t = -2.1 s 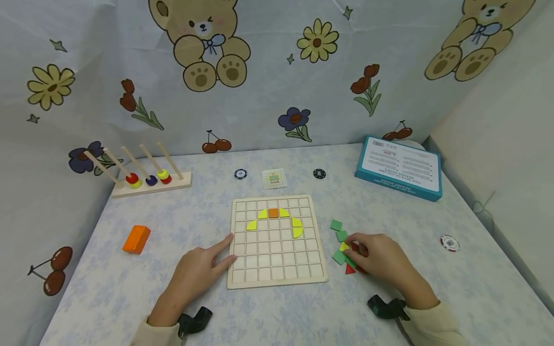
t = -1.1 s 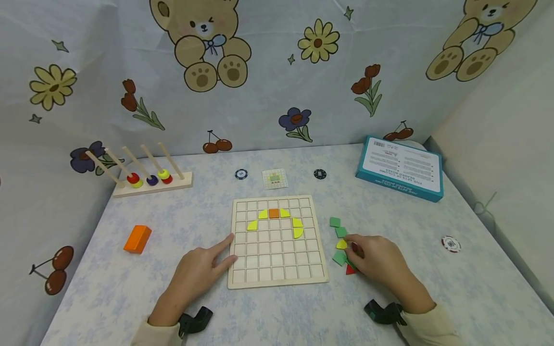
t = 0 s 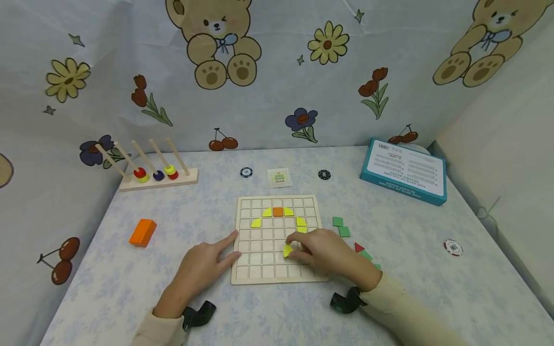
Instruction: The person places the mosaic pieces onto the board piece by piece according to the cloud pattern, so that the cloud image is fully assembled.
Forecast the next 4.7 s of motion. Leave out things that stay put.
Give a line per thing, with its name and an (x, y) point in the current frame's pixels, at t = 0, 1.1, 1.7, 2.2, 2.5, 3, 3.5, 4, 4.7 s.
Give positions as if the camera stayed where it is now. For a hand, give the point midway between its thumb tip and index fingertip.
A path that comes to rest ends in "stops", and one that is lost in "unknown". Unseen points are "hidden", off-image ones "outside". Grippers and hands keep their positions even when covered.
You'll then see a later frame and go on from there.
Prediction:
yellow quarter-circle tile: (287, 251) (256, 237) (256, 234) stops
right hand: (292, 253) (256, 241) (257, 235) (261, 233) (278, 225) (344, 227) stops

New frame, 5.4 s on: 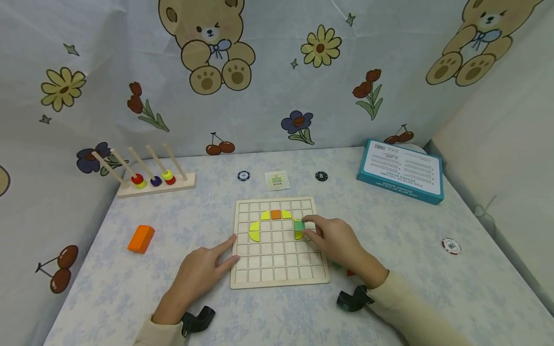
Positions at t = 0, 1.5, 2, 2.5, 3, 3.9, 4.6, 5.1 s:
green square tile: (299, 226) (265, 226) stops
green square tile: (343, 232) (343, 232) (343, 232) (345, 232) (346, 233) (346, 232) (324, 227) (294, 225)
right hand: (306, 229) (271, 226) (280, 221) (330, 224) (349, 234) (349, 237) (326, 230) (296, 228)

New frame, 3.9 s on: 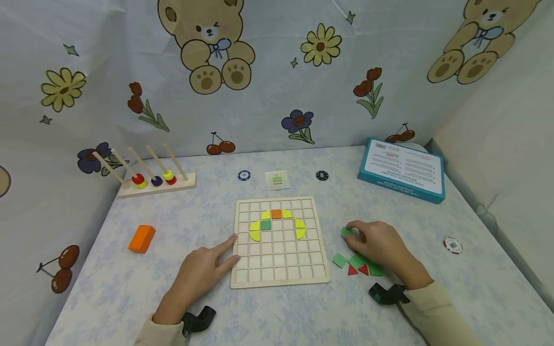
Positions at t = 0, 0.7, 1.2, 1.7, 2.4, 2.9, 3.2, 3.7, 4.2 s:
green square tile: (346, 232) (324, 227) (295, 225) (279, 224) stops
right hand: (350, 237) (326, 230) (296, 228) (281, 226) (278, 226) (305, 226) (336, 232) (346, 258) (344, 262)

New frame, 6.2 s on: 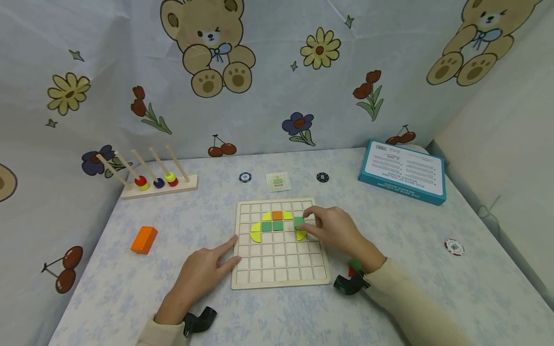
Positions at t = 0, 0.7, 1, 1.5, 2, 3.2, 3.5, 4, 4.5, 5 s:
green square tile: hidden hidden hidden hidden (365, 259) (370, 256) (374, 251) (365, 241) (314, 239) (292, 237)
right hand: (305, 225) (294, 228) (294, 228) (309, 228) (358, 245) (374, 260) (381, 257) (371, 246) (321, 243) (298, 240)

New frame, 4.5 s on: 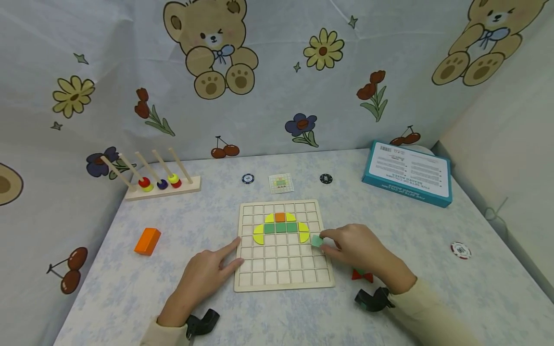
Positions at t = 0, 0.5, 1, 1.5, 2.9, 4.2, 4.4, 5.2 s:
green square tile: (317, 241) (295, 239) stops
green square tile: (386, 270) (386, 270) (386, 270) hidden (387, 266) (293, 245) (283, 239) (282, 239)
right hand: (324, 245) (301, 242) (299, 242) (325, 240) (390, 271) (296, 247) (287, 243) (285, 243)

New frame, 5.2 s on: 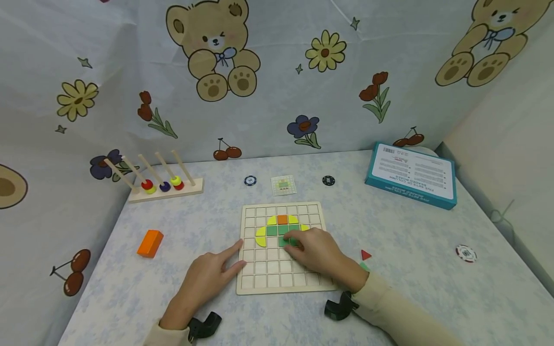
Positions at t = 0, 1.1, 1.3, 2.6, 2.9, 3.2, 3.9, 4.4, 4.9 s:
green square tile: (364, 266) (364, 266) (363, 268) (344, 257) (319, 254) (296, 250) (273, 241) stops
right hand: (287, 245) (366, 269) (370, 273) (350, 261) (325, 257) (303, 254) (277, 242) (278, 244) (340, 244)

